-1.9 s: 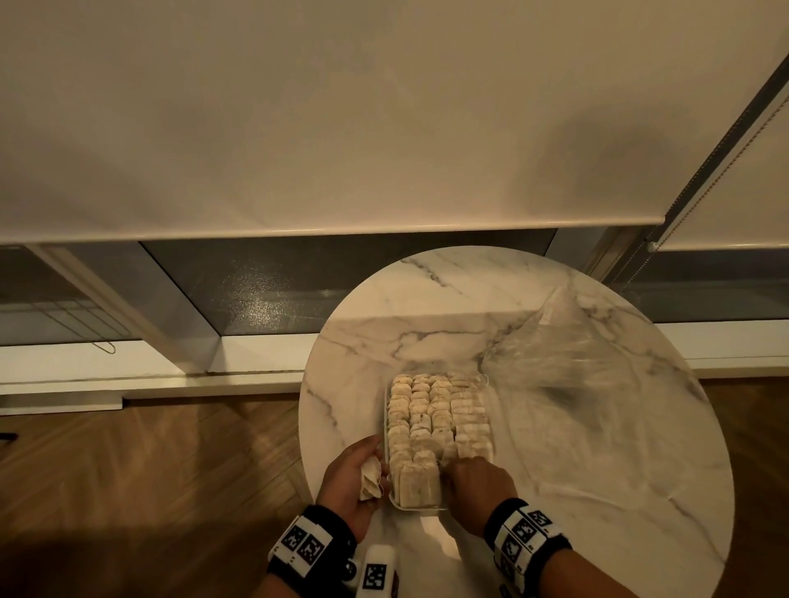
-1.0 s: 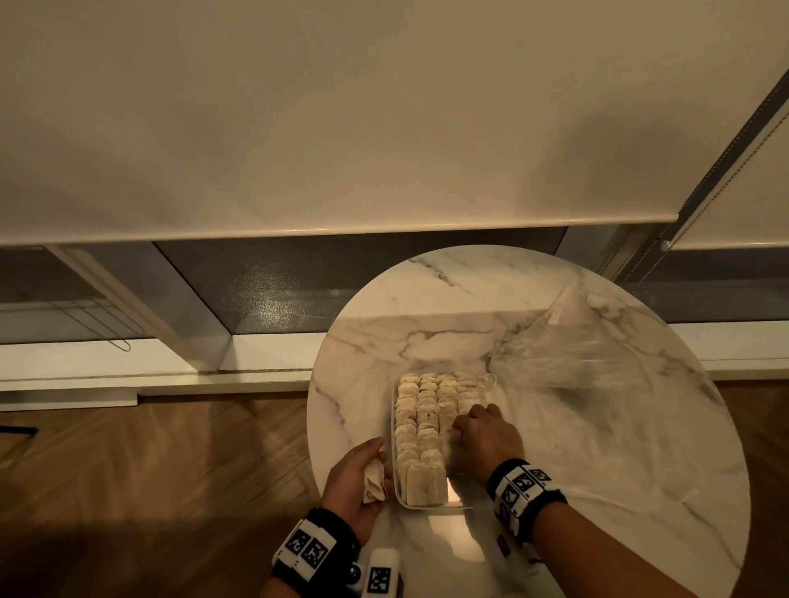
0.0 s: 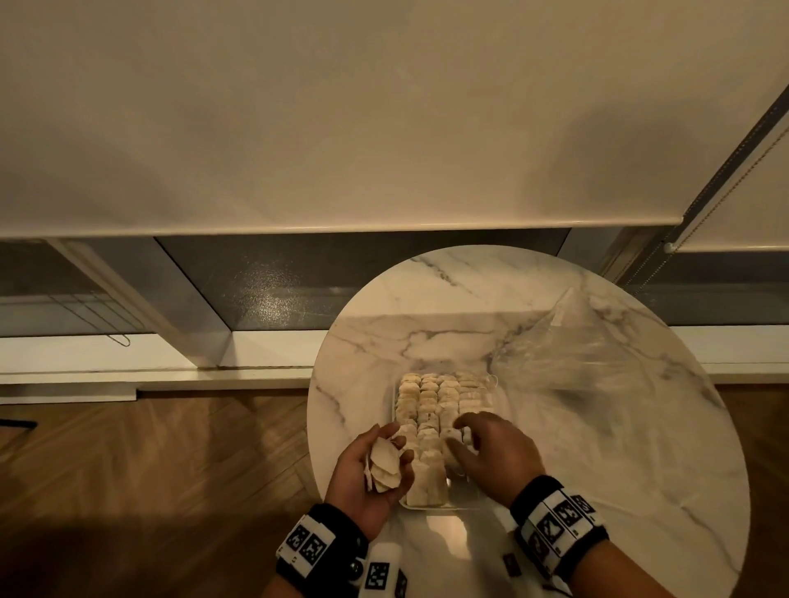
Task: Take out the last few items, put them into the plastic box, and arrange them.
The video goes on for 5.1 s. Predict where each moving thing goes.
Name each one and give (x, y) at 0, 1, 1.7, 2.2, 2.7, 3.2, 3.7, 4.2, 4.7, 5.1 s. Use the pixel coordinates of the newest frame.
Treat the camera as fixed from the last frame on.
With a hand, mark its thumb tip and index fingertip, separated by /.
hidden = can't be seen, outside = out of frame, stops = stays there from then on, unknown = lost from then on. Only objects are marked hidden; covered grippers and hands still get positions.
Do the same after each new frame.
white tea bag: (381, 470) (376, 476) (367, 480) (377, 475) (390, 473) (397, 471) (378, 469) (379, 473) (377, 477) (388, 473)
white tea bag: (386, 455) (465, 410) (456, 460) hidden hidden hidden hidden hidden hidden hidden
white tea bag: hidden hidden hidden hidden (407, 463) (424, 443) (468, 488) (456, 477) hidden hidden
white tea bag: hidden hidden hidden hidden hidden hidden hidden hidden (394, 467) (415, 454)
left hand: (385, 427)/(401, 427) (389, 448)/(402, 440) (378, 450)/(390, 445) (385, 446)/(399, 440) (406, 438)/(420, 432) (409, 451)/(416, 439) (392, 442)/(399, 435) (392, 444)/(401, 441) (401, 442)/(413, 436) (408, 442)/(424, 436)
right hand: (447, 438)/(450, 425) (467, 407)/(472, 417) (457, 454)/(451, 453) (434, 450)/(433, 439) (413, 477)/(412, 466) (440, 444)/(442, 446) (472, 479)/(468, 474) (458, 459)/(454, 457) (405, 486)/(404, 463) (413, 455)/(411, 457)

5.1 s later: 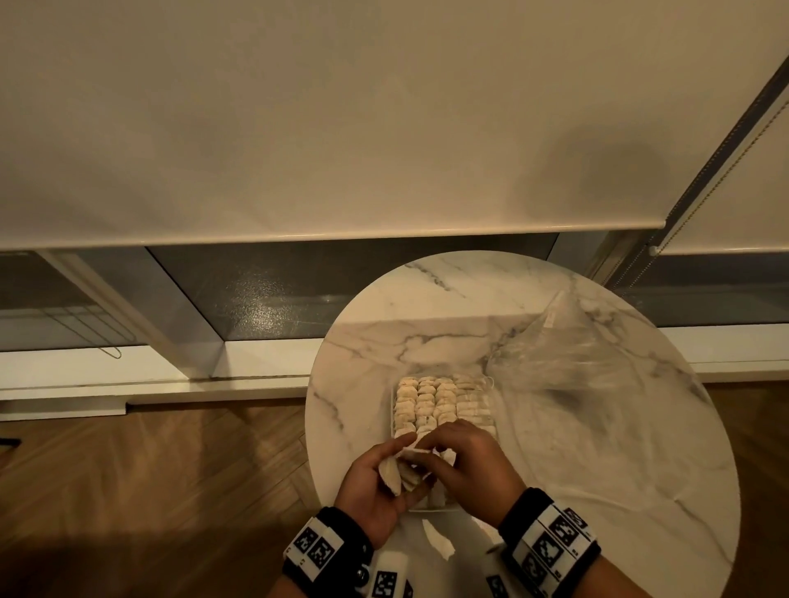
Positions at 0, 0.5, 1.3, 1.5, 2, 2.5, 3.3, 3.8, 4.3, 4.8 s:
white tea bag: (390, 475) (379, 480) (379, 483) (385, 477) (389, 486) (387, 482) (382, 476) (367, 481) (396, 465) (463, 448)
white tea bag: (415, 455) (471, 456) hidden hidden hidden hidden hidden hidden hidden hidden
white tea bag: hidden hidden hidden (408, 479) (426, 454) (435, 452) (457, 461) (435, 488) stops
left hand: (408, 443)/(423, 438) (396, 451)/(407, 447) (397, 455)/(408, 448) (407, 451)/(420, 442) (411, 447)/(426, 442) (422, 457)/(417, 454) (391, 437)/(397, 442) (370, 439)/(383, 446) (370, 422)/(407, 434) (409, 459)/(411, 451)
right hand: (414, 455)/(412, 458) (478, 449)/(476, 452) (432, 472)/(426, 453) (408, 498)/(403, 469) (430, 439)/(435, 445) (438, 457)/(444, 441) (459, 466)/(463, 465) (444, 492)/(439, 483) (398, 494)/(406, 458) (462, 448)/(470, 454)

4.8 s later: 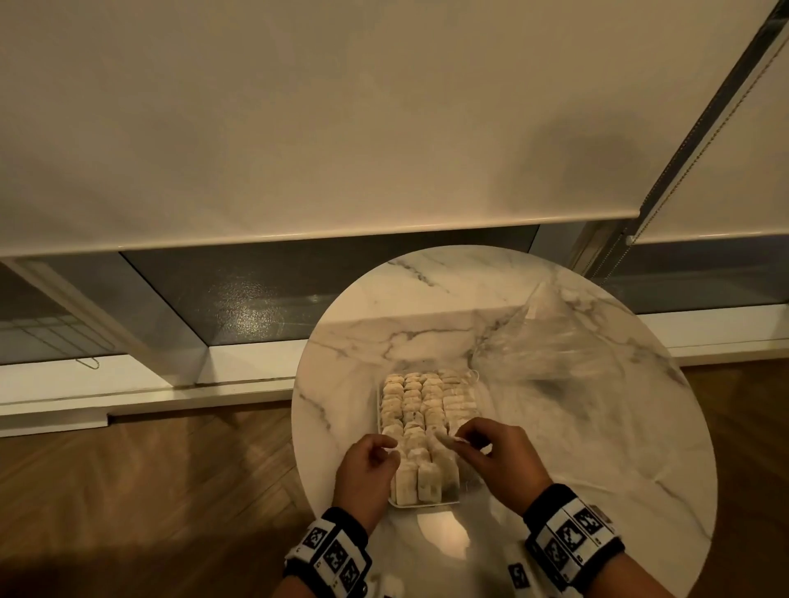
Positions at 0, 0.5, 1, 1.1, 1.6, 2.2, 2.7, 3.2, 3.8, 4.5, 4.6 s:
white tea bag: (449, 441) (471, 472) hidden hidden hidden hidden hidden hidden hidden hidden hidden
left hand: (396, 455)/(398, 447) (383, 494)/(396, 465) (390, 480)/(396, 460) (393, 467)/(395, 448) (444, 492)/(429, 506) (443, 489)/(434, 487) (454, 499)/(439, 495) (423, 495)/(414, 460) (442, 497)/(420, 483) (425, 492)/(416, 463) (420, 493)/(412, 471)
right hand: (448, 442)/(456, 447) (472, 475)/(470, 465) (468, 456)/(464, 448) (464, 457)/(459, 445) (442, 498)/(455, 509) (444, 494)/(442, 484) (462, 496)/(470, 502) (446, 492)/(452, 506) (446, 495)/(453, 509) (434, 503)/(438, 504) (428, 507)/(433, 513)

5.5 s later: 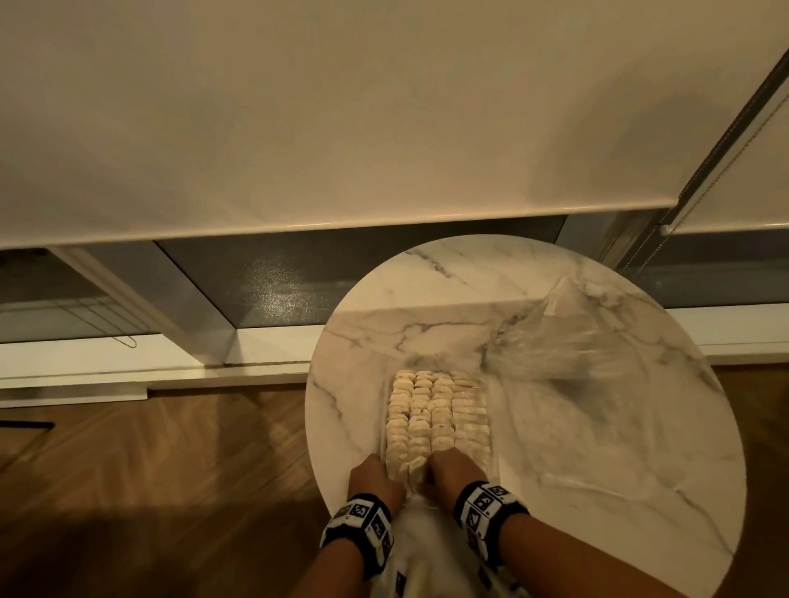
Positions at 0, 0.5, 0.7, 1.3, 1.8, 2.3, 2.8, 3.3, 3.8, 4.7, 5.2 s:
left hand: (400, 475)/(382, 469) (422, 475)/(386, 448) (424, 470)/(389, 447) (425, 463)/(395, 405) (456, 465)/(450, 427) (479, 416)/(459, 375) (471, 404)/(447, 360) (483, 422)/(459, 366) (487, 437)/(472, 384) (425, 461)/(371, 405) (407, 445)/(387, 434)
right hand: (417, 475)/(427, 472) (444, 494)/(447, 491) (431, 496)/(455, 496) (432, 489)/(451, 498) (445, 499)/(451, 482) (449, 504)/(462, 485) (472, 509)/(462, 492) (471, 528)/(470, 530) (475, 520)/(469, 496) (480, 502)/(476, 495) (471, 479)/(468, 469)

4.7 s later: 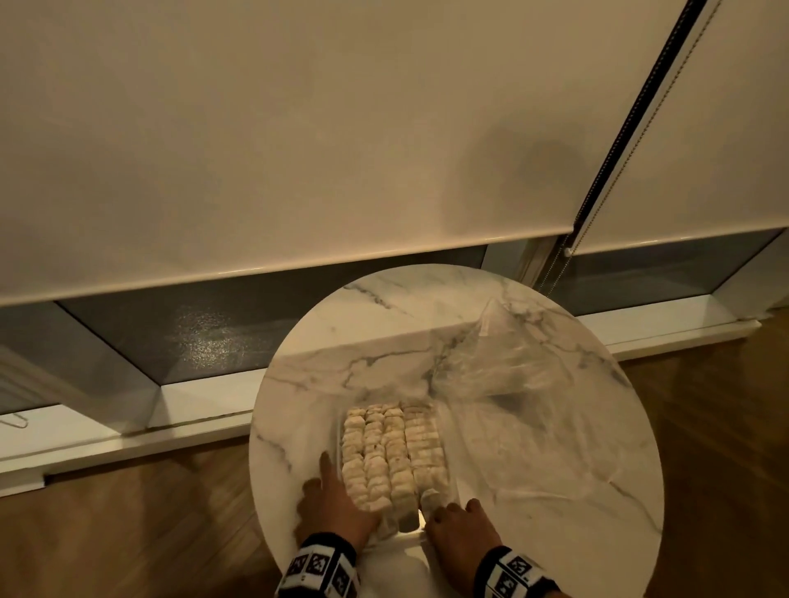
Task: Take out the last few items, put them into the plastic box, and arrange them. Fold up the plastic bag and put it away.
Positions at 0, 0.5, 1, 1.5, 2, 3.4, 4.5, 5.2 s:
clear plastic box of tea bags: (396, 469) (396, 469) (396, 469) (372, 443) (365, 432) (372, 424) stops
clear plastic bag: (525, 401) (525, 401) (525, 401) (525, 401) (525, 401) (591, 378) (644, 370) (572, 351)
left hand: (384, 501)/(322, 451) (365, 488)/(343, 480) (388, 490)/(380, 481) (406, 503)/(397, 475) (377, 481)/(381, 468) (569, 396)/(545, 293) (671, 374)/(692, 379) (627, 329)/(633, 346)
right hand: (442, 533)/(439, 526) (432, 511)/(428, 501) (416, 511)/(412, 489) (411, 507)/(402, 490) (474, 472)/(451, 449) (626, 376)/(630, 380) (660, 459)/(661, 339) (603, 419)/(594, 423)

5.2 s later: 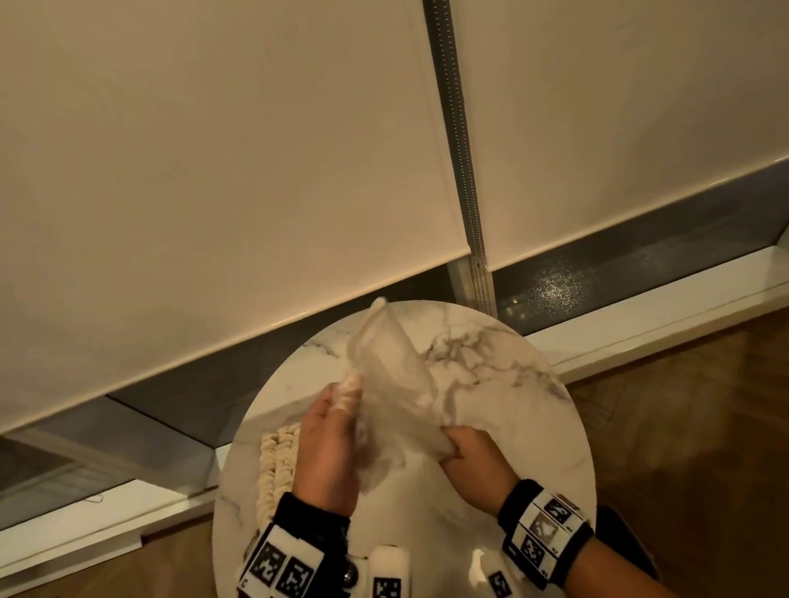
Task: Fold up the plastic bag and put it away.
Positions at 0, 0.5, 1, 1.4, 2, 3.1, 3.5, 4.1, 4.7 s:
clear plastic bag: (394, 395) (362, 420) (277, 432) (319, 460) (340, 455) (345, 452) (321, 463) (321, 461) (286, 427)
left hand: (359, 383)/(373, 397) (317, 422)/(285, 453) (195, 439)/(165, 456) (331, 511)/(308, 394) (296, 478)/(300, 465) (309, 471)/(311, 471) (319, 469)/(319, 468) (268, 476)/(262, 492) (273, 445)/(342, 498)
right hand: (442, 456)/(433, 462) (404, 511)/(422, 393) (372, 457)/(381, 465) (342, 468)/(331, 477) (398, 451)/(394, 456) (274, 447)/(283, 462) (347, 417)/(328, 449) (445, 385)/(430, 422) (428, 369)/(405, 398)

